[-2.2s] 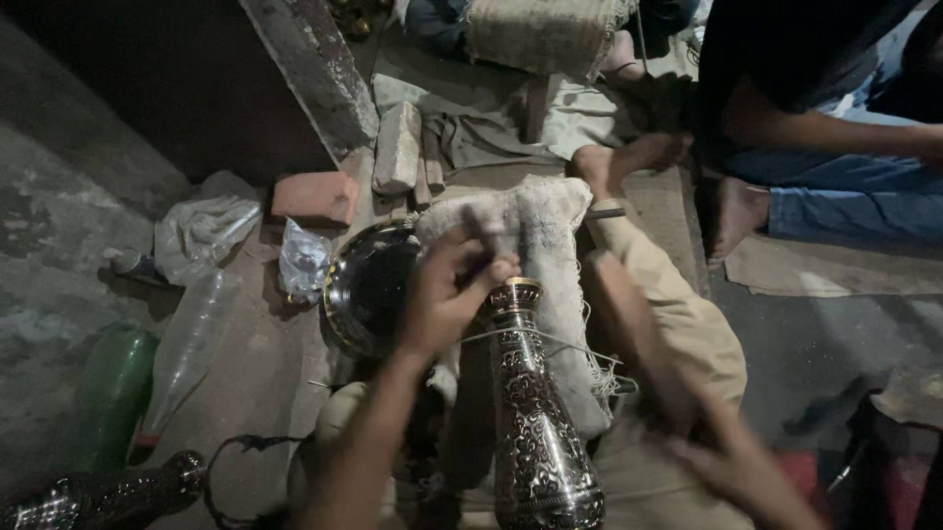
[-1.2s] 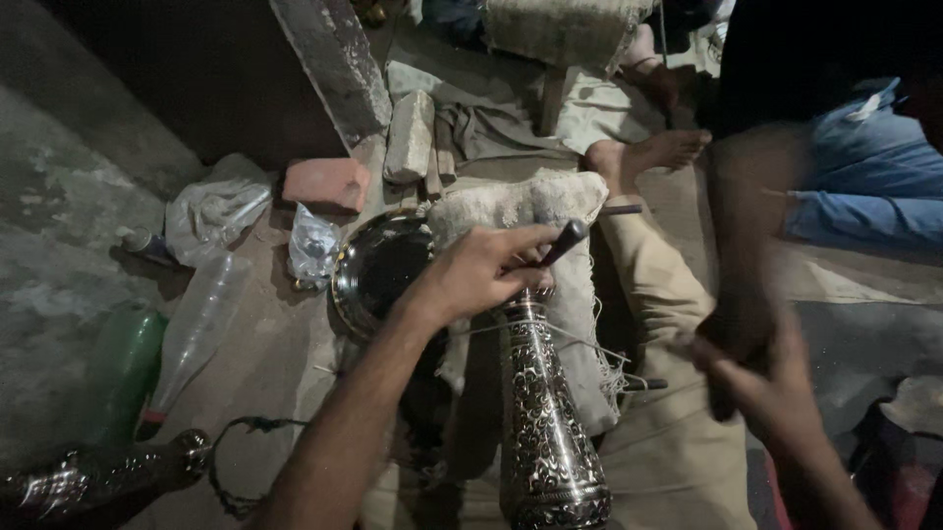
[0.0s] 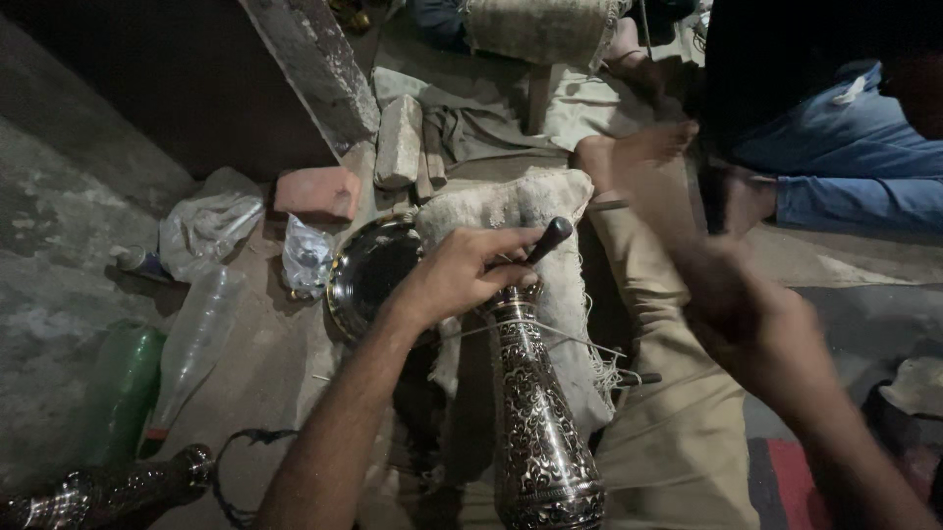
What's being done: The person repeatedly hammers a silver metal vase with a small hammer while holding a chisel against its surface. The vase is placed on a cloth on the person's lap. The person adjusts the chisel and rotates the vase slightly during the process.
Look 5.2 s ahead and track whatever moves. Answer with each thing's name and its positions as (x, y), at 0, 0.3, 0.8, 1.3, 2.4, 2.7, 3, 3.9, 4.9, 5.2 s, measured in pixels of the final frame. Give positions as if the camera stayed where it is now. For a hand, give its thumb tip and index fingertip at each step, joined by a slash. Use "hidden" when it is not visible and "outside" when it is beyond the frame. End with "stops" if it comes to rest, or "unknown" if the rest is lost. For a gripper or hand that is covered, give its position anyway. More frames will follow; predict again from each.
small dark metal chisel: (544, 244) (546, 246) (549, 255) (527, 245) (516, 255) (519, 252) (524, 248) (529, 250) (545, 246) (534, 243)
wooden stick mallet: (688, 247) (717, 241) (702, 287) (665, 354) (751, 177) (665, 189) (658, 181) (664, 178) (766, 149) (648, 198)
left hand: (534, 281)/(545, 235) (534, 282)/(550, 239) (535, 287)/(554, 241) (529, 273)/(532, 223) (527, 282)/(521, 256) (529, 278)/(524, 247) (533, 276)/(530, 243) (537, 277)/(538, 235) stops
right hand: (681, 314)/(696, 248) (692, 315)/(722, 252) (722, 341)/(744, 285) (675, 427)/(701, 362) (694, 288)/(726, 233) (722, 258)/(708, 186) (719, 255)/(710, 185) (711, 246)/(698, 168) (715, 279)/(752, 199) (717, 264)/(734, 182)

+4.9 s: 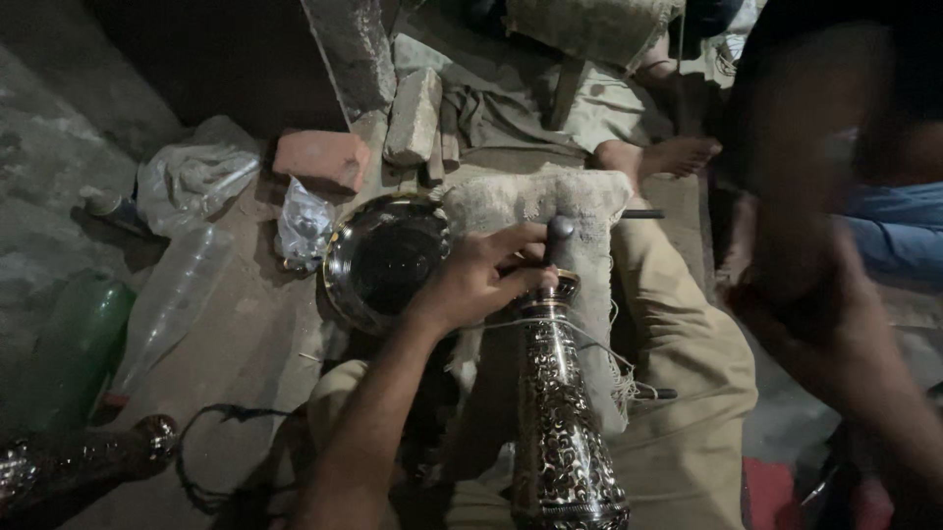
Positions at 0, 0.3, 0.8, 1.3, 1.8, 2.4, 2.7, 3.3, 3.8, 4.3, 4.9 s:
small dark metal chisel: (556, 246) (544, 241) (544, 241) (545, 243) (545, 251) (554, 243) (549, 239) (550, 240) (553, 242) (556, 249) (575, 251)
wooden stick mallet: (796, 177) (665, 210) (648, 219) (660, 227) (691, 249) (740, 225) (668, 238) (673, 219) (674, 225) (748, 222) (622, 319)
left hand: (548, 279)/(554, 241) (542, 275)/(549, 237) (540, 275)/(554, 234) (540, 278)/(555, 237) (538, 283)/(556, 242) (551, 276)/(554, 236) (549, 274)/(552, 228) (546, 273)/(553, 233) (544, 275)/(558, 234) (547, 281)/(567, 239) (552, 284)/(578, 239)
right hand: (725, 299)/(773, 225) (724, 285)/(753, 206) (743, 276)/(740, 205) (728, 276)/(733, 203) (762, 304)/(758, 239) (707, 321)/(748, 244) (729, 300)/(739, 258) (719, 284)/(745, 202) (733, 289)/(751, 217) (757, 307)/(801, 224) (680, 384)/(680, 331)

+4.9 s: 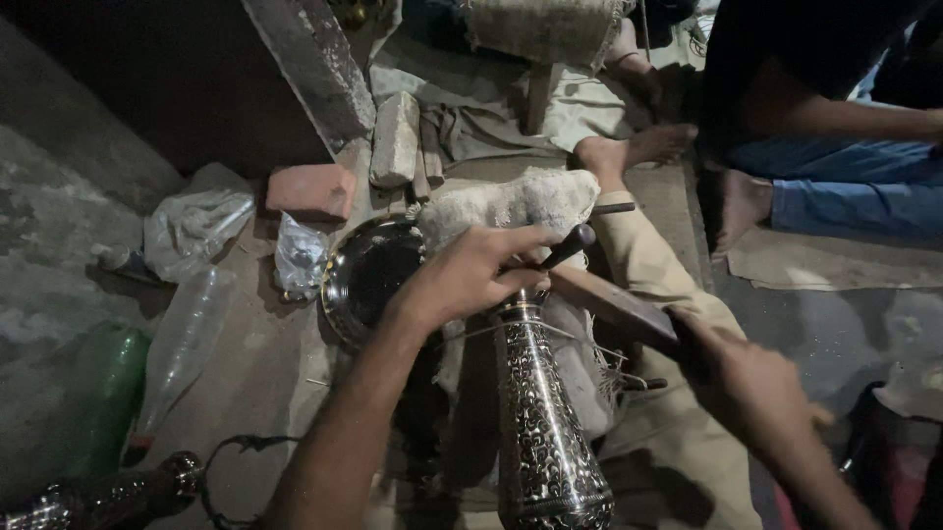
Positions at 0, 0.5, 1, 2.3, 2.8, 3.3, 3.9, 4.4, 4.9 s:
small dark metal chisel: (564, 250) (552, 251) (559, 251) (589, 253) (578, 261) (449, 341) (566, 249) (566, 241) (567, 240)
wooden stick mallet: (626, 312) (660, 264) (685, 251) (798, 275) (722, 313) (669, 393) (642, 306) (673, 235) (710, 235)
left hand: (545, 285)/(566, 238) (540, 289)/(553, 242) (541, 288)/(557, 244) (564, 290)/(588, 239) (554, 279)/(590, 242) (484, 353)/(466, 322) (549, 286)/(567, 237) (553, 279)/(565, 230) (553, 277)/(566, 229)
right hand: (692, 372)/(686, 318) (703, 328)/(725, 272) (699, 326)/(712, 272) (759, 343)/(802, 268) (746, 378)/(769, 328) (688, 403)/(723, 331) (675, 374)/(688, 303) (710, 309)/(722, 236) (711, 307)/(726, 244)

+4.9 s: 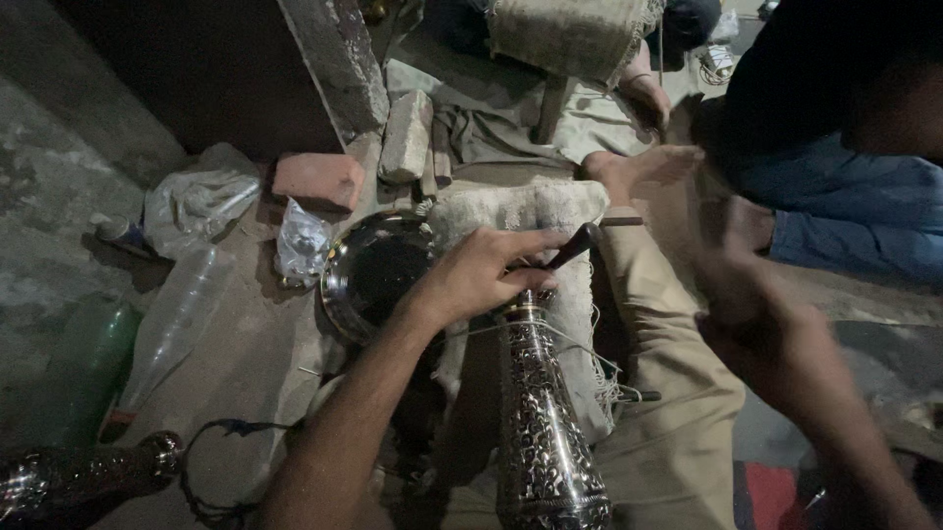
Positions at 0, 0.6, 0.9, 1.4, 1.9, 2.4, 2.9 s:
small dark metal chisel: (569, 250) (567, 255) (568, 253) (576, 273) (590, 258) stops
wooden stick mallet: (707, 258) (669, 270) (741, 248) (677, 305) (734, 313) (734, 279) (685, 283)
left hand: (552, 285)/(569, 239) (551, 285)/(570, 241) (551, 286)/(570, 239) (545, 296)/(577, 264) (563, 290)/(584, 254) (565, 288)/(583, 244) (564, 286)/(585, 245)
right hand: (703, 328)/(722, 267) (710, 332)/(744, 269) (717, 337)/(741, 282) (721, 370)/(750, 323) (695, 383)/(735, 335) (691, 346)/(727, 316) (685, 351)/(714, 308)

